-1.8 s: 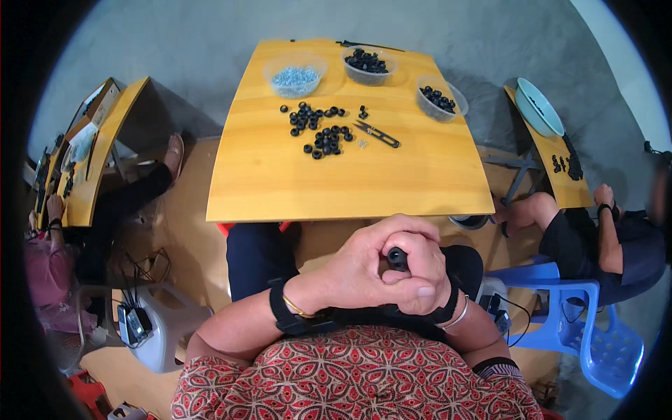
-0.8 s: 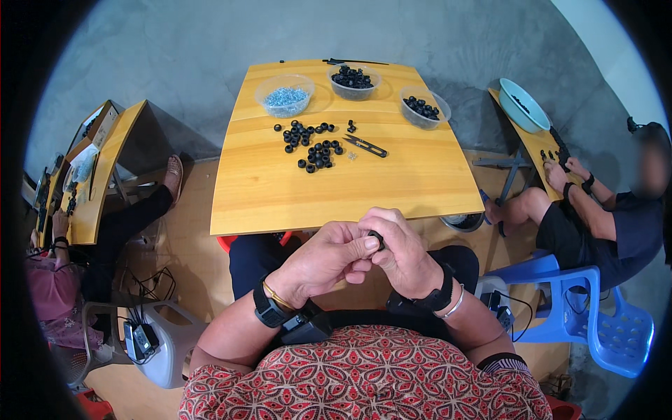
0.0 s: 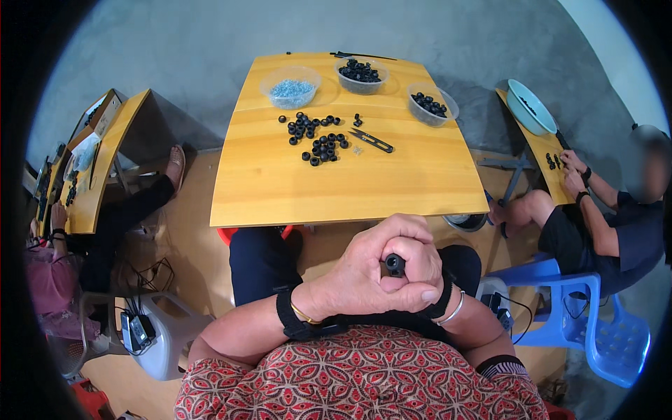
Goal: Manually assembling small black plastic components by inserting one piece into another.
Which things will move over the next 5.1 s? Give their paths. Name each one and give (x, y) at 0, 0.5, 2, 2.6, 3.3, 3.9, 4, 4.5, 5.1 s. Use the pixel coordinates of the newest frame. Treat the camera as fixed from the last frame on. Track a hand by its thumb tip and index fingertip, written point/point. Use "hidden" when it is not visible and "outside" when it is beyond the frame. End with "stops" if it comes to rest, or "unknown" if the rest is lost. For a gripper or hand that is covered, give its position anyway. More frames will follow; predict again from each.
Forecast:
black plastic cap assembly: (394, 262) (407, 226) (380, 216) hidden hidden hidden hidden hidden hidden
round black plastic cap: (344, 145) (344, 145) (344, 145) (344, 145) (344, 145) (344, 145) (344, 145) (350, 147) (336, 196)
left hand: (431, 299)/(428, 239) (395, 238)/(398, 204) (365, 213)/(370, 219) (328, 188)/(338, 192) (320, 190)/(334, 187) (321, 188)/(336, 188) (322, 187)/(336, 187) (323, 188)/(337, 188) (327, 190)/(340, 193)
right hand: (369, 280)/(382, 257) (407, 250)/(391, 220) (392, 217)/(388, 204) (448, 111)/(462, 98) (366, 132)/(361, 128) (373, 134)/(369, 138) (372, 133)/(368, 139) (346, 151)/(355, 145) (358, 181)/(362, 177)

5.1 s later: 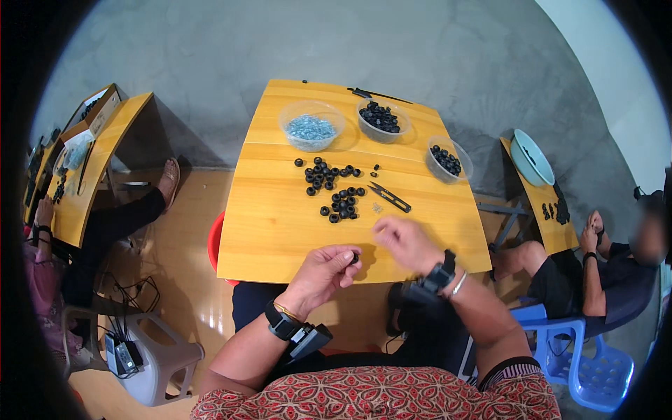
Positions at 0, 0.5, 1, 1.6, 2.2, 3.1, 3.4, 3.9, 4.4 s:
round black plastic cap: (355, 257) (353, 254) (353, 255) (350, 253) (385, 287) (404, 316) (407, 323) (411, 328) (410, 323)
tiny metal spring: hidden hidden hidden (388, 209) (418, 292) (429, 322) (421, 325) (418, 327) (413, 316)
left hand: (347, 251)/(359, 255) (346, 253)/(355, 251) (345, 248)/(358, 255) (344, 246)/(356, 253) (371, 285)/(392, 275) (388, 312)/(403, 305) (390, 320)/(400, 312) (401, 326)/(411, 319) (396, 320)/(410, 313)
right hand: (377, 242)/(380, 237) (378, 213)/(384, 212) (377, 206)/(376, 199) (391, 215)/(392, 211) (426, 296)/(420, 294) (437, 327)/(436, 320) (432, 328)/(432, 325) (426, 326)/(428, 321) (425, 315)/(424, 311)

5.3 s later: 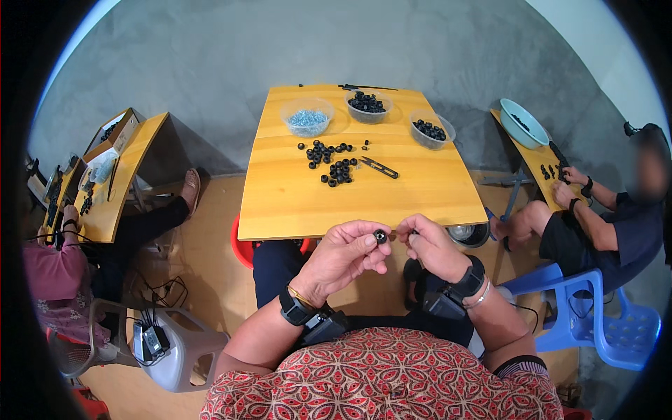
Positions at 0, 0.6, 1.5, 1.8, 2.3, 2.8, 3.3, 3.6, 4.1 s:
round black plastic cap: (380, 236) (387, 243) stops
small black plastic insert: hidden (407, 240) (408, 238) (409, 238) (403, 243) (401, 244) (400, 243) (398, 244) (394, 247)
tiny metal spring: (380, 236) (387, 242) (391, 244) (393, 245) hidden hidden hidden hidden hidden
left hand: (370, 238)/(385, 232) (376, 244)/(389, 240) (380, 246)/(393, 242) (382, 245)/(394, 239) (383, 247)/(393, 241) (384, 248)/(392, 243) (378, 244)/(391, 241) stops
right hand: (407, 238)/(400, 233) (408, 247)/(389, 234) (410, 246)/(404, 233) (410, 246)/(405, 235) (405, 249)/(401, 241) (403, 250)/(400, 243) (402, 250)/(398, 242) (402, 251)/(397, 244) (399, 251)/(394, 248)

